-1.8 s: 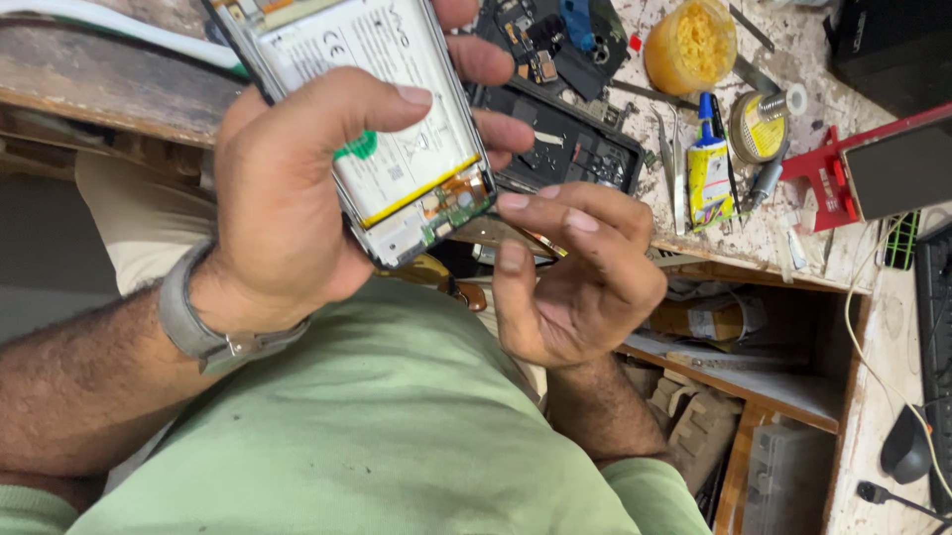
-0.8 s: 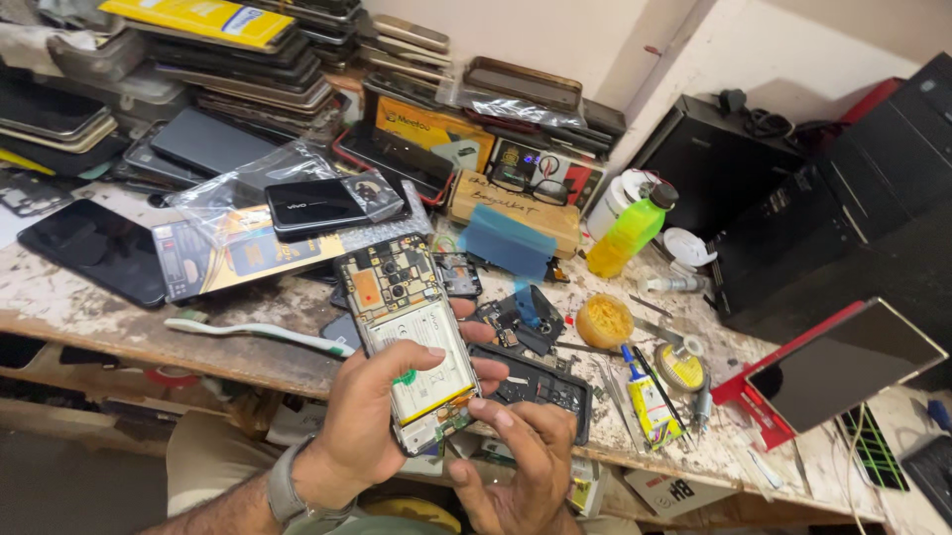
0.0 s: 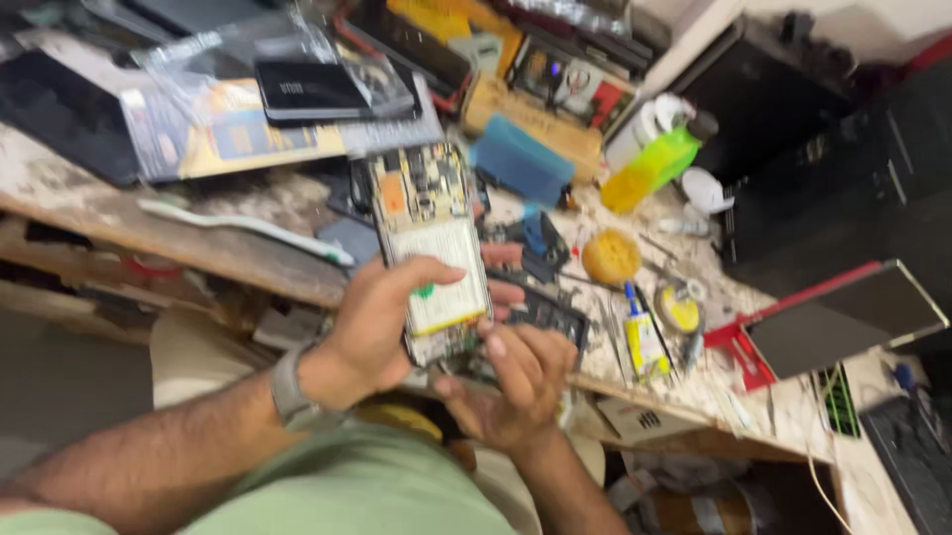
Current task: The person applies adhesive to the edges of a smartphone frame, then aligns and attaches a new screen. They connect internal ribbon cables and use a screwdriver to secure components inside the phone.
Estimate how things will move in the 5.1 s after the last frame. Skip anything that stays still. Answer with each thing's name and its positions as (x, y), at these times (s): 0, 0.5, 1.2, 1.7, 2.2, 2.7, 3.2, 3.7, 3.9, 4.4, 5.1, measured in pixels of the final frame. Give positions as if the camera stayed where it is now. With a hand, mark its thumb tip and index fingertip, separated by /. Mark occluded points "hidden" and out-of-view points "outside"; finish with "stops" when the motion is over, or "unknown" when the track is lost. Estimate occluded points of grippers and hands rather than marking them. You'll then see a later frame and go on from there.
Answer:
opened Vivo smartphone: (427, 250) (434, 255) (447, 236) (466, 252) (443, 241) (456, 233) (452, 232) (418, 224) (437, 256) (412, 254) (434, 287)
left hand: (445, 271)/(483, 222) (451, 279)/(485, 219) (457, 243)/(490, 226) (477, 243)/(494, 233) (455, 246)/(475, 228) (456, 199)/(473, 208) (448, 197)/(472, 207) (433, 257)/(478, 216) (446, 293)/(480, 250) (420, 295)/(420, 254) (451, 321)/(447, 287)
right hand: (439, 377)/(498, 350) (436, 385)/(498, 346) (516, 301)/(524, 283) (510, 284)/(520, 277) (490, 290)/(510, 282) (515, 282)/(513, 268) (505, 295)/(497, 280) (519, 317)/(534, 300) (518, 307)/(545, 286) (655, 372)/(680, 370) (486, 340)/(519, 314)

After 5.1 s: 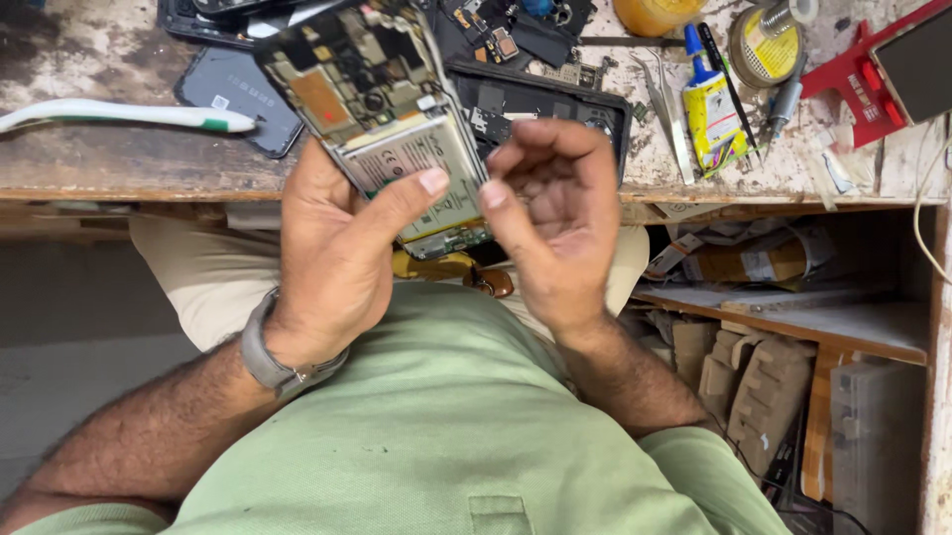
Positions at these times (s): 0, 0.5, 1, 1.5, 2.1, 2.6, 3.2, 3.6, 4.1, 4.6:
opened Vivo smartphone: (390, 137) (411, 160) (421, 164) (362, 119) (350, 123) (335, 134) (382, 129) (397, 116) (374, 84) (377, 80)
left hand: (431, 181)/(410, 131) (439, 203)/(433, 147) (437, 204)/(432, 155) (392, 131)/(355, 98) (386, 149)/(348, 93) (350, 145)/(310, 100) (353, 123)/(356, 102) (365, 99)/(381, 93) (397, 86)/(389, 63) (404, 90)/(389, 63)
right hand: (490, 188)/(528, 137) (493, 149)/(526, 98) (488, 143)/(514, 91) (491, 197)/(501, 155) (469, 195)/(473, 156) (480, 194)/(465, 156) (521, 172)/(485, 140) (509, 155)/(467, 121) (469, 163)/(469, 153) (466, 165)/(463, 152)

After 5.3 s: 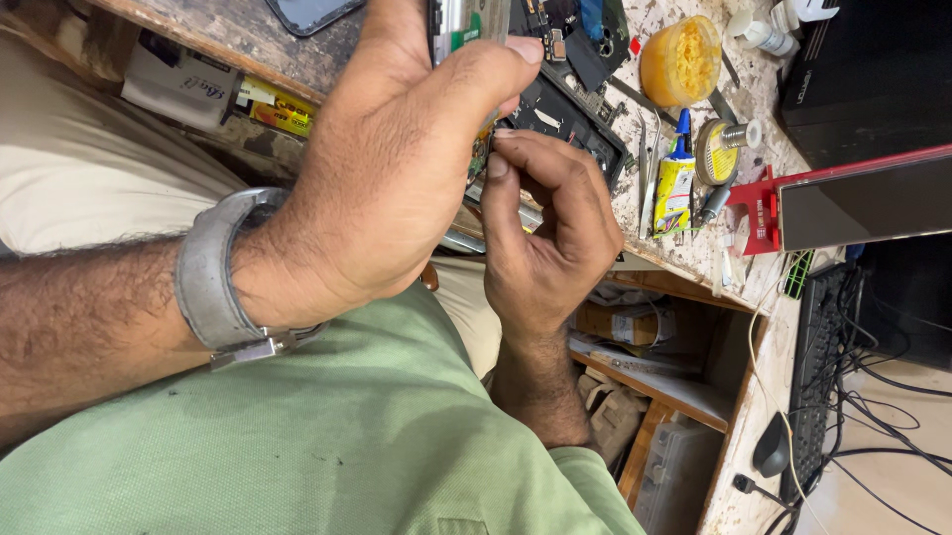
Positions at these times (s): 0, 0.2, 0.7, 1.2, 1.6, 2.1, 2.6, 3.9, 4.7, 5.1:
opened Vivo smartphone: (470, 30) (471, 29) (470, 31) (451, 15) (464, 34) (447, 39) (420, 30) (411, 35) (381, 32) (378, 25)
left hand: (516, 56)/(507, 10) (521, 53)/(507, 17) (516, 65)/(503, 14) (499, 33)/(483, 13) (499, 74)/(482, 1) (468, 58)/outside (433, 64)/outside (408, 47)/outside (401, 95)/outside (400, 55)/outside
right hand: (499, 158)/(509, 141) (502, 166)/(505, 147) (477, 193)/(499, 144) (469, 194)/(495, 140) (471, 186)/(484, 147) (499, 202)/(534, 177) (457, 216)/(511, 199) (467, 239)/(542, 185) (465, 179)/(487, 160) (472, 165)/(484, 133)

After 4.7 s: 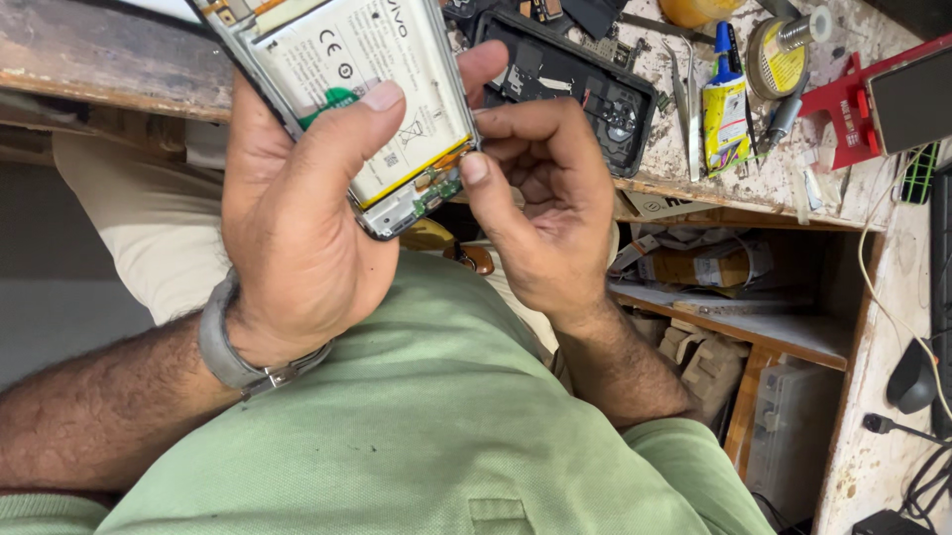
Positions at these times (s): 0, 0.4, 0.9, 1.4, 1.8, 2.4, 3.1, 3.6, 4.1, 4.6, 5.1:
opened Vivo smartphone: (342, 52) (347, 41) (367, 11) (362, 20) (328, 31) (336, 24) (357, 23) (387, 47) (393, 6) (421, 33) (414, 29)
black loudspeaker cover module: hidden hidden hidden hidden (505, 66) (505, 74) (585, 51) (620, 39) (627, 64) (471, 144) (473, 143)
left hand: (375, 106)/(369, 5) (364, 69)/outside (366, 37)/outside (365, 57)/outside (350, 63)/outside (327, 45)/outside (371, 84)/(374, 6) (370, 43)/(351, 20) (406, 59)/outside (432, 71)/outside (421, 63)/outside
right hand: (472, 163)/(491, 138) (477, 148)/(485, 111) (483, 157)/(493, 139) (475, 168)/(482, 156) (466, 195)/(477, 161) (496, 101)/(515, 39) (611, 45)/outside (645, 14)/outside (647, 57)/(682, 31) (520, 124)/(545, 103) (518, 128)/(547, 109)

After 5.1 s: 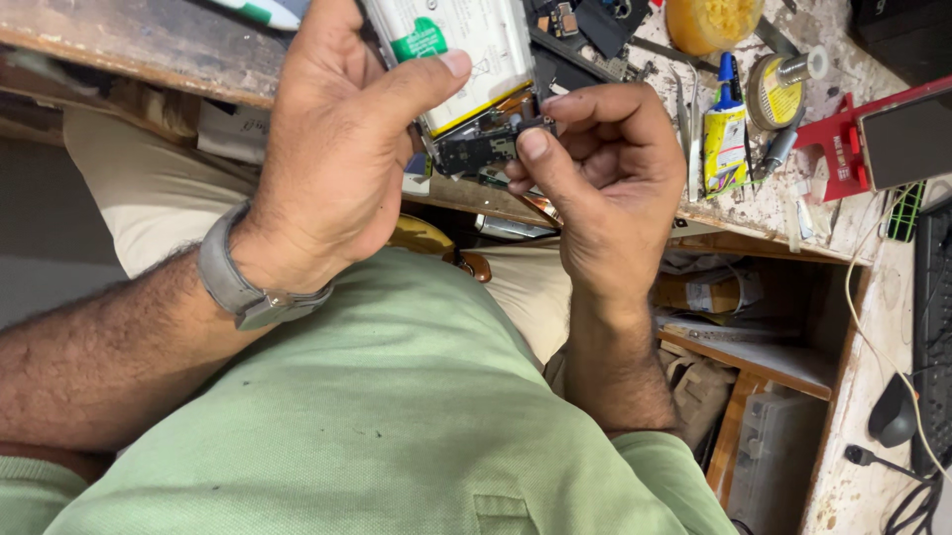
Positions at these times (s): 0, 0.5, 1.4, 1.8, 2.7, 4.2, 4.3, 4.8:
opened Vivo smartphone: (446, 33) outside outside (495, 14) outside outside outside outside
black loudspeaker cover module: (491, 146) (687, 64) (637, 101) (553, 116) (537, 114) (506, 134) (502, 128) (454, 117)
left hand: (450, 64)/outside (446, 55)/outside (493, 50)/outside (501, 44)/outside (494, 49)/outside (474, 132)/outside (459, 137)/outside (428, 90)/outside
right hand: (534, 134)/(563, 119) (672, 115)/(696, 71) (626, 111)/(691, 64) (545, 127)/(611, 83) (518, 132)/(584, 78) (545, 127)/(542, 113) (543, 121)/(538, 107) (489, 85)/(488, 55)

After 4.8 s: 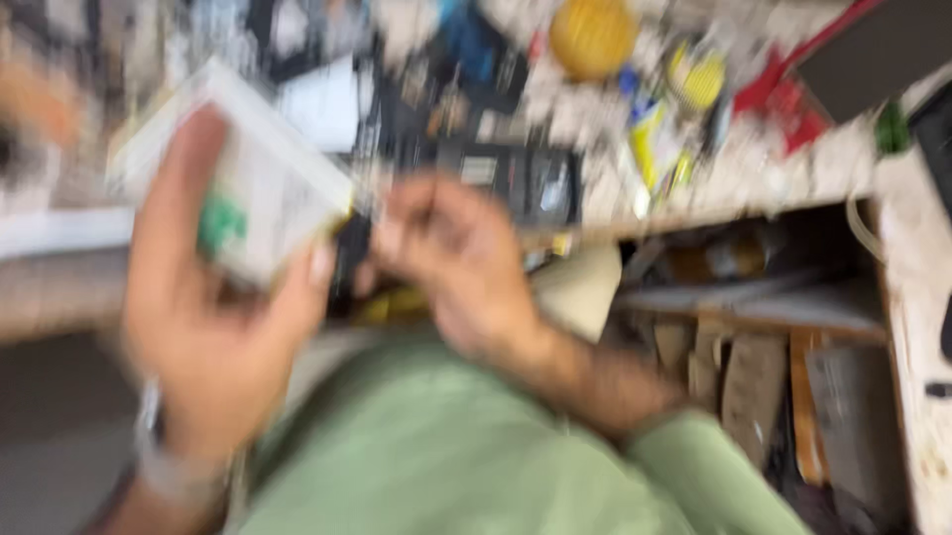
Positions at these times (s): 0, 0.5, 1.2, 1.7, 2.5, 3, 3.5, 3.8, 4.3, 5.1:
opened Vivo smartphone: (186, 156) (249, 136) (243, 136) (252, 130) (347, 151) (349, 158) (344, 151) stops
black loudspeaker cover module: (350, 253) (355, 214) (333, 200) (328, 191) (399, 183) (395, 186) stops
gray precision screwdriver: (717, 122) (717, 122) (717, 122) (717, 122) (812, 90) (518, 204) (511, 197) (483, 213) (474, 210) (452, 213)
left hand: (321, 236)/(206, 117) (325, 223)/(225, 113) (301, 210)/(210, 131) (306, 200)/(273, 158) (376, 184)/(352, 133) (370, 196)/(347, 151) (366, 193)/(336, 141) (367, 196)/(334, 135) (364, 197)/(323, 125) (363, 195)/(323, 130)
right hand: (370, 214)/(364, 183) (576, 225)/(584, 202) unknown

